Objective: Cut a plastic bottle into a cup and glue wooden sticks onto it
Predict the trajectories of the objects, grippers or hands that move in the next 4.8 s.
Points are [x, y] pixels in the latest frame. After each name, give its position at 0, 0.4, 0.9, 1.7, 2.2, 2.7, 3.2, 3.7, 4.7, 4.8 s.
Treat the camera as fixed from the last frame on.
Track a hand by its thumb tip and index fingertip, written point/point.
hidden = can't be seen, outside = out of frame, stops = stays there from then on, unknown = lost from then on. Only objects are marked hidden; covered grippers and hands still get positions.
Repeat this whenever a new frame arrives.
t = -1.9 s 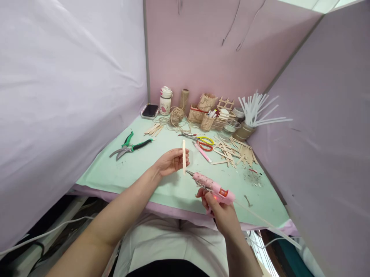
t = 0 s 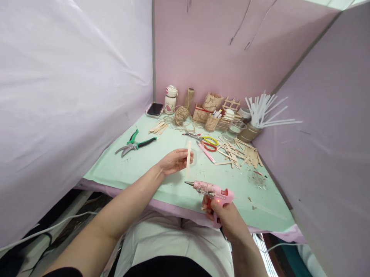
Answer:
pink hot glue gun: [214, 192] [221, 188] [219, 187] [219, 189] [219, 191] [218, 193] [217, 194] [216, 194] [221, 176] [221, 176]
flat wooden craft stick: [188, 157] [193, 165] [195, 167] [195, 167] [194, 164] [193, 162] [191, 159] [189, 157] [195, 167] [195, 167]
left hand: [190, 154]/[192, 156] [194, 157]/[196, 157] [196, 162]/[198, 161] [196, 162]/[198, 161] [194, 159]/[196, 159] [193, 157]/[195, 156] [190, 153]/[193, 152] [189, 150]/[191, 150] [197, 162]/[200, 161] [198, 163]/[200, 161]
right hand: [208, 199]/[205, 208] [212, 189]/[208, 188] [209, 189]/[207, 187] [209, 190]/[206, 185] [210, 193]/[205, 183] [208, 194]/[204, 186] [207, 195]/[204, 185] [207, 195]/[204, 185] [210, 175]/[211, 176] [211, 176]/[211, 176]

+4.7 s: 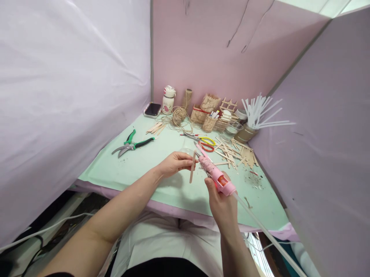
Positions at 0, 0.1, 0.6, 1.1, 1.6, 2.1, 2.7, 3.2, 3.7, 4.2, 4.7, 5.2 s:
pink hot glue gun: [217, 176] [218, 176] [218, 177] [217, 179] [215, 181] [213, 184] [222, 190] [253, 181] [253, 184] [252, 188] stops
flat wooden craft stick: [193, 168] [193, 168] [192, 167] [191, 165] [191, 164] [191, 162] [186, 151] [177, 148] [182, 152] stops
left hand: [194, 163]/[197, 162] [195, 163]/[197, 162] [195, 163]/[197, 163] [194, 162]/[196, 163] [193, 161]/[195, 159] [192, 158]/[194, 157] [183, 144]/[185, 142] [178, 145]/[178, 143] [183, 151]/[184, 148] stops
right hand: [207, 176]/[208, 176] [208, 176]/[208, 176] [207, 177]/[205, 177] [206, 178]/[207, 175] [205, 181]/[205, 176] [204, 184]/[205, 185] [215, 193]/[211, 187] [253, 184]/[260, 185] [224, 165]/[228, 157] [188, 156]/[187, 150] [191, 152]/[186, 152] [190, 152]/[186, 153]

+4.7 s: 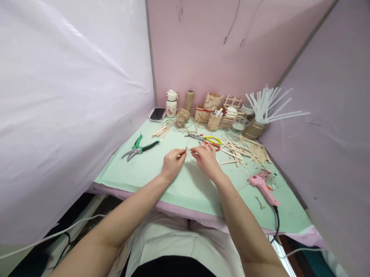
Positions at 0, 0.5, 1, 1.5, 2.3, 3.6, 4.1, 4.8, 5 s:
left hand: [185, 154]/[187, 152] [186, 154]/[187, 150] [186, 154]/[187, 148] [185, 153]/[188, 146] [184, 155]/[188, 146] [182, 159]/[185, 159] [183, 159]/[185, 159] [184, 159]/[186, 160] [184, 157]/[186, 146]

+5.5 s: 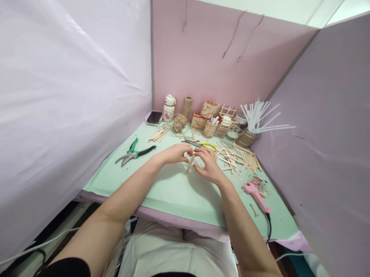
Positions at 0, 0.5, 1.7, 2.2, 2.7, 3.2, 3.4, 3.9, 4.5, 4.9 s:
flat wooden craft stick: [191, 162] [192, 165] [193, 165] [193, 165] [193, 164] [193, 164] [193, 164] [194, 163] [201, 152] [193, 142]
clear plastic cup cut from a bottle: [191, 162] [191, 164] [191, 165] [191, 164] [191, 162] [191, 162] [191, 162] [191, 161] [193, 152] [193, 146]
left hand: [188, 161]/[191, 158] [188, 162]/[189, 161] [188, 163]/[189, 162] [189, 166]/[197, 153] [192, 175]/[180, 146] [192, 172]/[182, 146] [192, 172]/[182, 147] [192, 172]/[184, 148] [195, 158]/[186, 149] [185, 145]/[188, 149]
right hand: [195, 164]/[192, 157] [191, 169]/[194, 156] [193, 170]/[194, 156] [190, 169]/[197, 151] [212, 160]/[214, 160] [206, 158]/[208, 157] [204, 159]/[207, 158] [203, 159]/[206, 157] [206, 153]/[204, 153] [209, 149]/[207, 150]

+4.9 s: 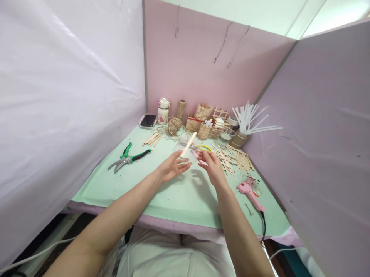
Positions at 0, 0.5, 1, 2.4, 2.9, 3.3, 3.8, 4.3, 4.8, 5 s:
flat wooden craft stick: [188, 145] [180, 140] [182, 139] [185, 152] [186, 150] [189, 151] [191, 153] [192, 156] stops
clear plastic cup cut from a bottle: [188, 149] [184, 154] [188, 154] [195, 159] [188, 155] [185, 154] [187, 154] [190, 156] [190, 158] [187, 159]
left hand: [181, 149]/[184, 152] [172, 147]/[193, 159] [175, 147]/[190, 156] [182, 151]/[200, 164] [184, 153]/[187, 155] [185, 155]/[185, 158] [187, 157]/[184, 155] [188, 157]/[185, 150] [189, 156]/[183, 146] [189, 158]/[180, 148]
right hand: [205, 151]/[202, 153] [204, 159]/[204, 140] [190, 162]/[207, 139] [210, 149]/[199, 146] [202, 153]/[198, 148] [190, 164]/[198, 146] [194, 161]/[201, 148] [193, 164]/[205, 149] [193, 163]/[203, 151] [194, 161]/[200, 153]

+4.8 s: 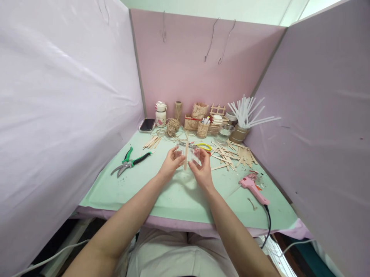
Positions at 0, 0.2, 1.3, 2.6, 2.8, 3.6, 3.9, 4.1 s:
flat wooden craft stick: [186, 155] [188, 157] [190, 159] [183, 169] stops
clear plastic cup cut from a bottle: [187, 157] [186, 159] [185, 159] [187, 170] stops
left hand: [185, 155]/[180, 146] [186, 157]/[177, 148] [187, 158]/[176, 147] [179, 175]/[173, 150] [176, 167]/[174, 154] [193, 192]/[196, 192] [205, 194]/[208, 195] [206, 195]/[209, 198]
right hand: [189, 161]/[199, 149] [190, 160]/[197, 151] [192, 158]/[196, 152] [210, 164]/[214, 165] [209, 167]/[211, 167] [258, 252]/[261, 261] [261, 203]/[264, 214] [250, 164]/[252, 170]

